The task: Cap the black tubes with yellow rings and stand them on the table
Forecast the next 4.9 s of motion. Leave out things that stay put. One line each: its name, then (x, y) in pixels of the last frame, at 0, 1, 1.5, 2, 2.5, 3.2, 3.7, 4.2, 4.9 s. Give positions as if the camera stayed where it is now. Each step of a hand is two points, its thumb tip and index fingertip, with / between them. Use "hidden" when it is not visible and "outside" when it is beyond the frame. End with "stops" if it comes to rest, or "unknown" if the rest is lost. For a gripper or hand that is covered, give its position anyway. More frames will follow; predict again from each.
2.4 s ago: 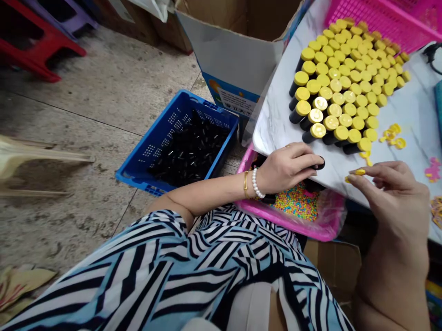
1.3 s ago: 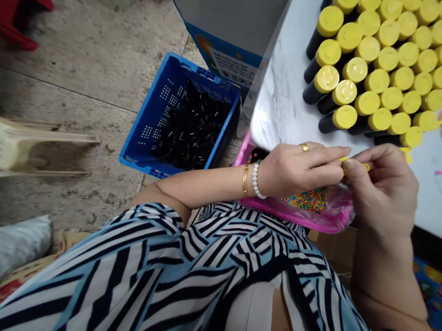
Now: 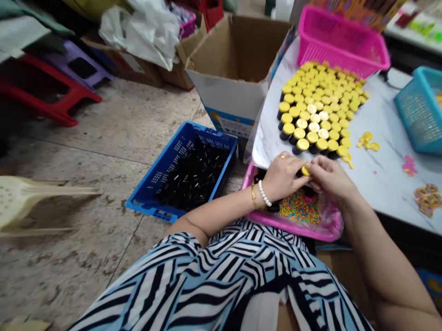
black tube: (301, 174) (286, 143) stops
yellow ring cap: (306, 170) (291, 137) stops
black tube: hidden (273, 207) (274, 211) (283, 208) (305, 193) (310, 173) (314, 175) (316, 178) (311, 178)
yellow ring cap: (347, 159) (347, 162) (347, 161) (345, 160) (347, 174) (340, 181) (334, 187) (327, 182) (317, 175)
left hand: (312, 176)/(307, 169) (275, 202)/(277, 200) (273, 212)/(279, 207) (285, 209)/(291, 208) (308, 196)/(315, 186) (307, 176)/(313, 165) (309, 178)/(316, 167) (309, 178)/(316, 168) (316, 176)/(314, 175)
right hand: (306, 165)/(314, 169) (344, 165)/(350, 161) (348, 169)/(354, 162) (338, 168)/(350, 160) (330, 194)/(345, 172) (302, 214)/(299, 214) (324, 197)/(324, 187) unknown

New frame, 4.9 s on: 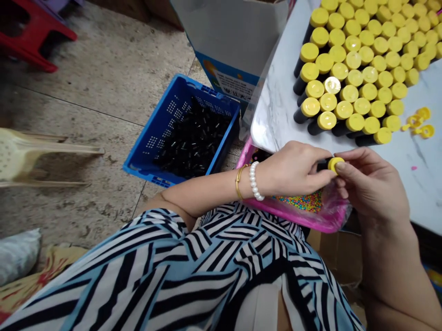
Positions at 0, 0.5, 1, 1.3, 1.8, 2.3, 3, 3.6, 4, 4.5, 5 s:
black tube: (324, 165) (327, 165) (331, 163) (331, 163) (327, 166) (333, 162) (323, 160) (332, 137) stops
yellow ring cap: (336, 165) (337, 165) (340, 165) (340, 164) (337, 164) (342, 162) (332, 158) (345, 132) stops
black tube: hidden hidden hidden hidden hidden hidden hidden hidden (285, 185) (287, 188) (303, 196)
yellow ring cap: hidden hidden hidden hidden hidden hidden outside outside (398, 160) (401, 165) hidden
left hand: (335, 168)/(332, 166) (339, 175)/(335, 160) (332, 169)/(337, 160) (333, 170)/(337, 161) (345, 164)/(338, 165) (335, 169)/(336, 155) (330, 166)/(334, 150) (283, 185)/(283, 182) (288, 188)/(286, 179) (287, 191)/(287, 189) (299, 200)/(311, 195)
right hand: (336, 165)/(341, 158) (339, 162)/(343, 158) (346, 159)/(348, 155) (345, 156)/(346, 154) (344, 158)/(346, 159) (367, 167)/(358, 159) (341, 151)/(342, 153) (417, 144)/(432, 136) (379, 157)/(397, 154) (379, 159)/(392, 149) unknown

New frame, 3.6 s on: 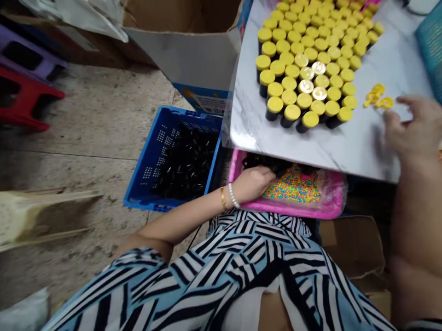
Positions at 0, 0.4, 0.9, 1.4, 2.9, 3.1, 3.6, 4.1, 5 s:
black tube: hidden (279, 184) (285, 186) (299, 189) (307, 146) (307, 144) hidden hidden (302, 152)
yellow ring cap: (387, 102) (360, 134) (360, 137) hidden (328, 148) (317, 144) (308, 140) (306, 138) (305, 143)
left hand: (275, 183)/(274, 181) (282, 186)/(279, 178) (282, 189)/(282, 188) (293, 193)/(302, 186) (312, 156)/(313, 143) (310, 156)/(313, 146) (308, 157)/(316, 147) (313, 157)/(313, 149) (316, 156)/(305, 146)
right hand: (379, 118)/(389, 108) (351, 137)/(367, 131) (350, 138)/(359, 127) unknown

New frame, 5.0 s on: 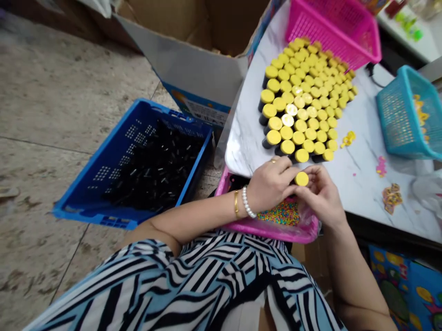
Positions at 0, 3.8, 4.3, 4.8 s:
black tube: (295, 182) (334, 150) stops
yellow ring cap: (302, 179) (339, 146) stops
black tube: hidden (302, 193) (301, 176) (302, 180)
yellow ring cap: hidden (324, 189) (338, 170) (310, 179)
left hand: (305, 187)/(296, 174) (298, 198)/(307, 189) (301, 184)/(306, 170) (305, 186)/(306, 172)
right hand: (295, 186)/(304, 175) (314, 201)/(323, 191) (344, 173)/(349, 164) (312, 177)/(314, 172)

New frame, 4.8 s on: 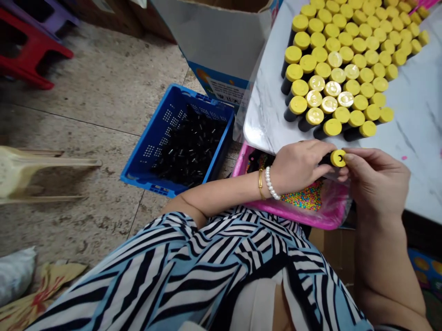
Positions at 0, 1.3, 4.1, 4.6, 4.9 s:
black tube: hidden hidden (273, 188) (272, 194) (285, 190)
left hand: (330, 166)/(333, 150) (339, 170)/(339, 159) (272, 189)/(278, 189) (271, 195)/(277, 196) (282, 197)/(293, 189)

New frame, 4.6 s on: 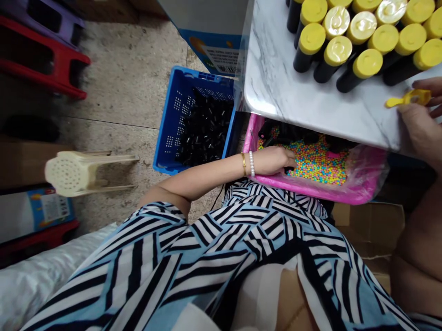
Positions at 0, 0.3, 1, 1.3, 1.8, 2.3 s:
black tube: (289, 169) (302, 163) (344, 113) (341, 116) (340, 118) (340, 113)
yellow ring cap: hidden hidden (371, 108) (358, 110) (355, 113) (354, 110)
left hand: (287, 171)/(294, 171) (299, 170)/(312, 161) (341, 120)/(351, 103) (347, 124)/(349, 109) (350, 122)/(347, 114) (372, 116)/(355, 116)

